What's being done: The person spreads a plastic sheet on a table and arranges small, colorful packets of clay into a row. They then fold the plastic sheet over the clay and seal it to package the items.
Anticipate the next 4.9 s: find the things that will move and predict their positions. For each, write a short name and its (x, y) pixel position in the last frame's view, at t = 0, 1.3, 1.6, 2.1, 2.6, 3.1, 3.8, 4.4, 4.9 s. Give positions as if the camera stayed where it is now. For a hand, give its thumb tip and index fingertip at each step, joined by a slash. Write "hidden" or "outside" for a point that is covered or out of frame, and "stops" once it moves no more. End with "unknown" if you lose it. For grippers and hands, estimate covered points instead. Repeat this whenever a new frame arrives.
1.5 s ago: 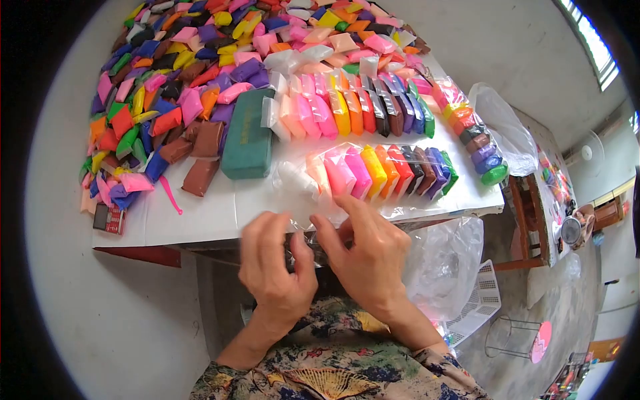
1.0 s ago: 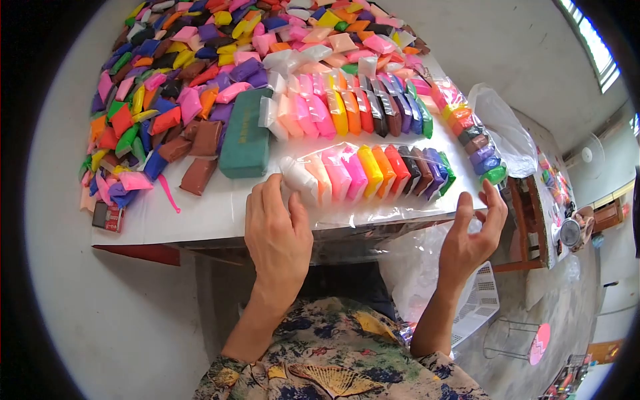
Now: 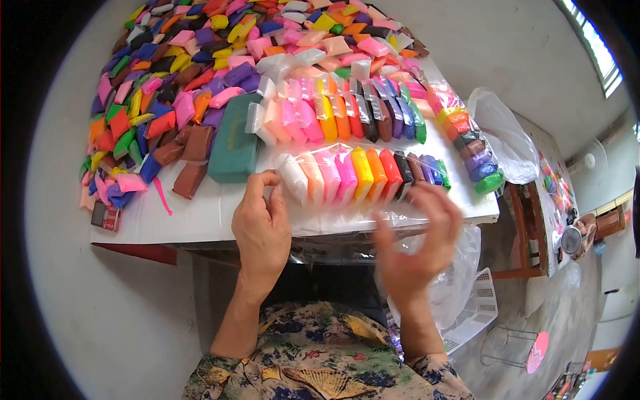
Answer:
row of colorful clay packets in clear plastic wrap: (363, 174) (366, 173) (363, 177) (373, 179) (376, 180) (387, 177) (392, 184) (392, 186) (397, 184)
left hand: (278, 188)/(275, 181) (269, 195)/(268, 185) (266, 204)/(259, 186) (366, 213)/(384, 142) (362, 196)/(383, 162) (395, 194)/(410, 155) (384, 191)/(416, 166) (386, 191)/(416, 168) (389, 193)/(416, 170)
right hand: (376, 211)/(414, 188) (296, 198)/(315, 170) (398, 221)/(425, 189) (415, 204)/(435, 147) (400, 196)/(421, 153) (408, 206)/(426, 151) (419, 208)/(436, 155) (395, 275)/(421, 229) (403, 237)/(405, 221)

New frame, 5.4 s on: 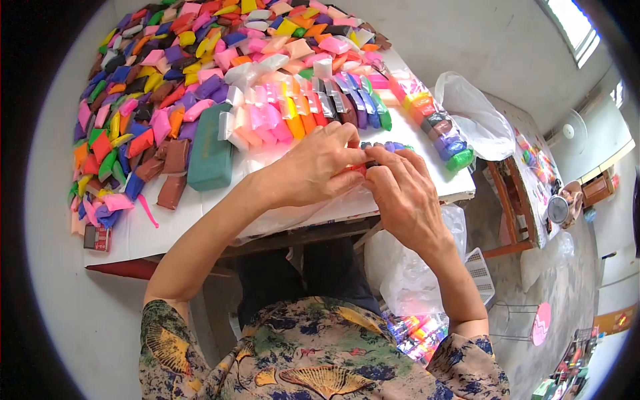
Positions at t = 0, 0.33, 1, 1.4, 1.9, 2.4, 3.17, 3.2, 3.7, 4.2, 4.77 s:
row of colorful clay packets in clear plastic wrap: (352, 168) (334, 175) (338, 170) (337, 172) (337, 172) (335, 172) (334, 174) (333, 174) (361, 174) (361, 172) (356, 172)
left hand: (356, 177)/(365, 159) (344, 149)/(350, 151) (307, 208)/(322, 162) (310, 175)/(307, 168) (308, 162)/(293, 163) (304, 164)/(285, 162) (299, 148)/(305, 128) (311, 145)/(319, 121) (355, 159)/(363, 144) (361, 155)/(366, 149) (355, 154)/(345, 151)
right hand: (373, 184)/(375, 176) (379, 179)/(380, 175) (379, 179)/(384, 177) (381, 173)/(387, 170) (379, 151)/(381, 153) (367, 157)/(381, 151) (353, 159)/(379, 151) (354, 159)/(379, 151) (411, 180)/(414, 164) (413, 156)/(414, 155) (418, 156)/(425, 153)

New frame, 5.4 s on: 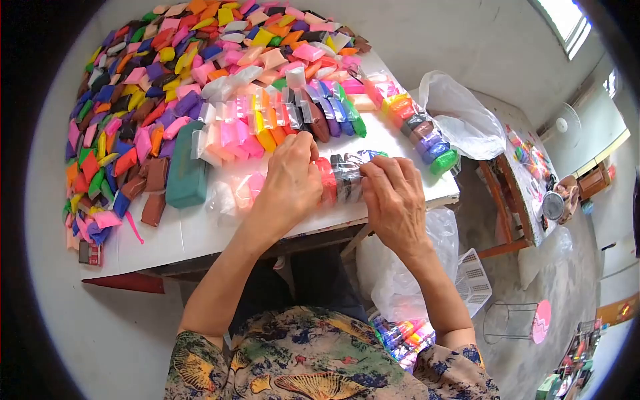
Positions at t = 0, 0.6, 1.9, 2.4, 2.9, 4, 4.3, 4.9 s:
row of colorful clay packets in clear plastic wrap: (323, 183) (321, 180) (285, 189) (276, 188) (268, 180) (271, 178) (271, 174) (277, 187)
sealed pack of colorful clay: (413, 121) (414, 120) (394, 106) stops
left hand: (312, 164)/(309, 155) (306, 165)/(309, 155) (236, 237)/(220, 207) (214, 240)/(208, 222) (240, 227)/(212, 198) (245, 205)/(222, 183) (240, 206)/(224, 191) (206, 188)/(221, 191)
right hand: (365, 183)/(369, 168) (417, 140)/(439, 110) (319, 176)/(304, 147) (252, 203)/(244, 181) (244, 195)/(246, 185) (241, 196)/(246, 185) (240, 190)/(245, 183) (238, 179)/(251, 179)

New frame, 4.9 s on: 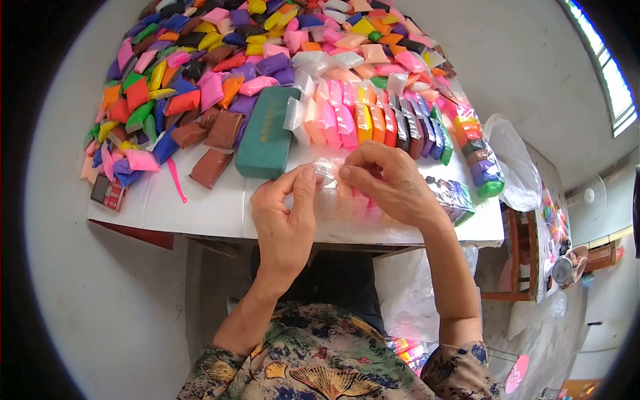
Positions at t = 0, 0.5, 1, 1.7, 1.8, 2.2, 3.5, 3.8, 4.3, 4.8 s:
left hand: (310, 170)/(315, 177) (302, 170)/(302, 177) (337, 199)/(338, 171) (345, 208)/(344, 179) (375, 215)/(377, 183) (343, 210)/(345, 178) (338, 210)/(323, 167) (329, 209)/(304, 163) (344, 220)/(318, 185) (318, 200)/(316, 187)
right hand: (344, 172)/(352, 176) (349, 173)/(360, 169) (359, 172)/(360, 164) (460, 215)/(472, 204) (444, 217)/(460, 202) (433, 227)/(453, 202) (458, 229)/(472, 181) (456, 230)/(472, 184) stops

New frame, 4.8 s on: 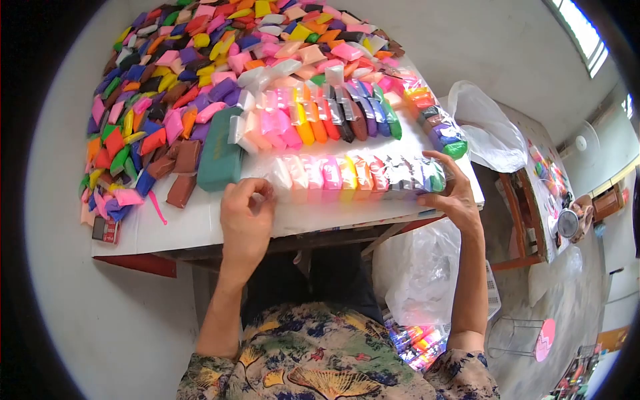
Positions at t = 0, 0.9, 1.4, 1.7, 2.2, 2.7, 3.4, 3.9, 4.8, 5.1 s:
row of colorful clay packets in clear plastic wrap: (350, 177) (351, 182) (343, 180) (405, 230) (487, 339) (422, 344) stops
left hand: (270, 199)/(265, 188) (330, 203)/(331, 153) (297, 196)/(306, 159) (286, 206)/(291, 168) (371, 250)/(371, 235) (381, 271)/(377, 254) (360, 285)/(367, 264) (326, 294)/(327, 267) (256, 208)/(261, 213) (243, 202)/(249, 206)
right hand: (418, 203)/(424, 154) (397, 206)/(403, 161) (365, 207)/(369, 189) (425, 247)/(432, 229) (476, 352)/(478, 345) (413, 345)/(421, 352) (423, 342)/(432, 343) (463, 246)/(480, 233) (457, 280)/(452, 283) (423, 290)/(426, 285)

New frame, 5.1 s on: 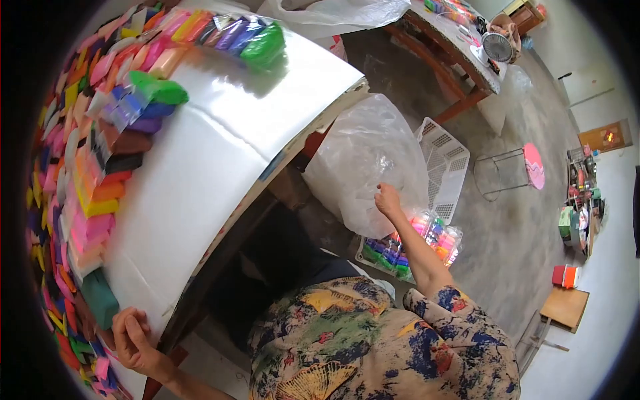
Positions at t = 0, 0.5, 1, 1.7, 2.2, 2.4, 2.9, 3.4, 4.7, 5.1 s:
empty clear plastic wrapper: hidden hidden hidden (374, 176) (360, 176) (363, 179) (380, 184) (491, 206) (351, 246) (306, 263)
left hand: (128, 317)/(135, 312) (117, 316)/(123, 312) (116, 318)/(121, 313) (116, 321)/(120, 314) (115, 320)/(119, 315) (116, 318)/(116, 312) (121, 317)/(126, 312) (123, 332)/(117, 314) (282, 305)/(298, 296) (248, 326)/(261, 319)
right hand: (378, 194)/(377, 186) (358, 188)/(359, 179) (354, 174)/(354, 172) (370, 189)/(375, 186) (372, 171)/(368, 171) (382, 173)/(378, 174) (399, 176)/(400, 175) (540, 200)/(528, 185) (397, 231)/(437, 159) (375, 210)/(371, 167)

